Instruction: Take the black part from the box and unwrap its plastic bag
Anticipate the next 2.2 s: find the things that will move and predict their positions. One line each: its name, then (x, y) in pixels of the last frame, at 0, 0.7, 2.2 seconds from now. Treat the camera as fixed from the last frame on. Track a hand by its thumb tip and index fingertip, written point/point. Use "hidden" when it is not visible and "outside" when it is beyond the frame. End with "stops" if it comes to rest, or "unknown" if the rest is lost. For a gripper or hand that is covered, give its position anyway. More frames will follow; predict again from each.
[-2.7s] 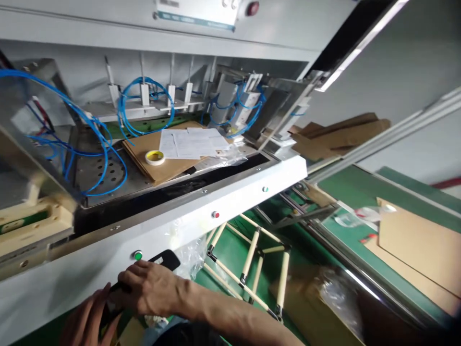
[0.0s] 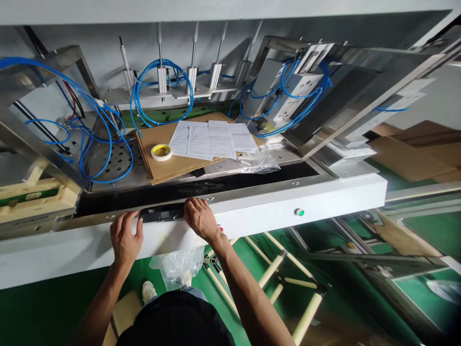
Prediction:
black plastic trim panel: (163, 212) (178, 215) (175, 220)
left hand: (140, 219)/(138, 212) (167, 225)/(167, 210) (165, 225)/(166, 212)
right hand: (184, 208)/(183, 209) (185, 220)/(184, 210) (179, 216)/(179, 211)

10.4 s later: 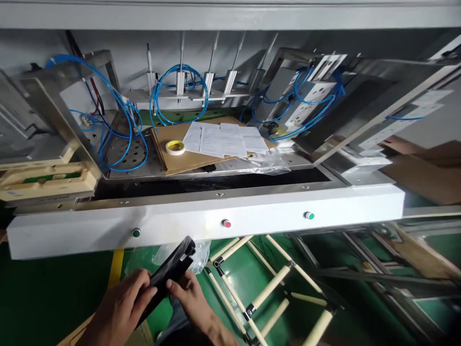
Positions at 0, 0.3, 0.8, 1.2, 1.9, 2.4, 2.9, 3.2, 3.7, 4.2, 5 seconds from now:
black plastic trim panel: (163, 279) (199, 245) (184, 232) (178, 230) (188, 238) (190, 235) (196, 242) (193, 242) (191, 231) (127, 220) (28, 162)
clear protective film: hidden (181, 237) (189, 191) (177, 186) (174, 191) (171, 208) (180, 216) (177, 217) (191, 213) stops
left hand: (152, 289)/(148, 295) (170, 238)/(168, 248) (170, 194)/(167, 199) (164, 193)/(163, 185) (170, 199)/(172, 192) (168, 188)/(169, 192) (169, 207)/(170, 192) (169, 203)/(169, 193) (169, 230)/(176, 217) (123, 243)/(119, 218) (101, 248)/(102, 246)

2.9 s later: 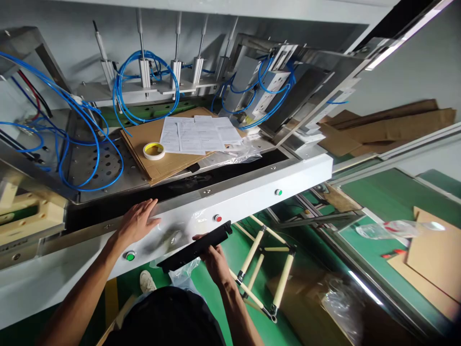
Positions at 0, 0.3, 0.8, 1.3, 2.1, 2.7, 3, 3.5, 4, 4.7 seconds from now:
black plastic trim panel: (194, 249) (192, 251) (191, 246) (116, 258) outside outside outside outside outside outside
clear protective film: (171, 223) (169, 224) (182, 216) stops
left hand: (158, 217)/(156, 199) (157, 211)/(154, 199) (167, 250)/(169, 230) (116, 278)/(104, 253) (89, 283)/(90, 281) (59, 286)/(63, 273) (56, 286)/(61, 273) outside (26, 289)/(14, 280) (139, 276)/(128, 264)
right hand: (202, 240)/(194, 242) (197, 242)/(195, 247) (190, 241)/(191, 243) (131, 282)/(105, 266) outside (2, 206)/(9, 191) (3, 209)/(7, 200) (27, 219)/(30, 198) (46, 298)/(41, 279) (277, 203)/(283, 198)

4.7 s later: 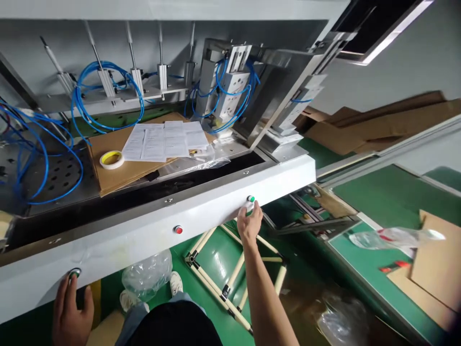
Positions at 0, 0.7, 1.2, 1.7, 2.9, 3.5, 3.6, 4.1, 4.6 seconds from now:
left hand: (89, 285)/(71, 272) (81, 280)/(73, 269) (77, 254)/(72, 253) (72, 251)/(75, 258) (77, 257)/(70, 256) (80, 246)/(75, 237) (95, 244)/(90, 228) (98, 243)/(90, 223) (60, 250)/(50, 243)
right hand: (244, 205)/(252, 199) (229, 207)/(238, 198) (151, 223)/(150, 205) (153, 222)/(150, 204) (153, 222)/(150, 203) (153, 229)/(151, 202) (154, 228)/(151, 201) (158, 220)/(157, 199) (161, 210)/(161, 193)

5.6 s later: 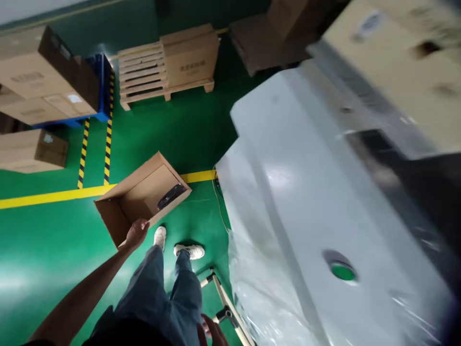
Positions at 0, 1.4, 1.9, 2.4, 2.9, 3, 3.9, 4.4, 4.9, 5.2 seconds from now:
black part in clear plastic bag: (171, 196) (158, 223) (161, 288) (162, 309) (161, 313) (158, 312) (158, 307) (150, 306) (149, 299) (146, 304)
left hand: (151, 220)/(148, 223) (154, 238)/(151, 239) (158, 312)/(155, 302) (160, 330)/(155, 313) (157, 335)/(154, 317) (153, 337)/(155, 319) (156, 333)/(153, 315) (147, 328)/(150, 315) (148, 325)/(149, 311) (145, 323)/(149, 314)

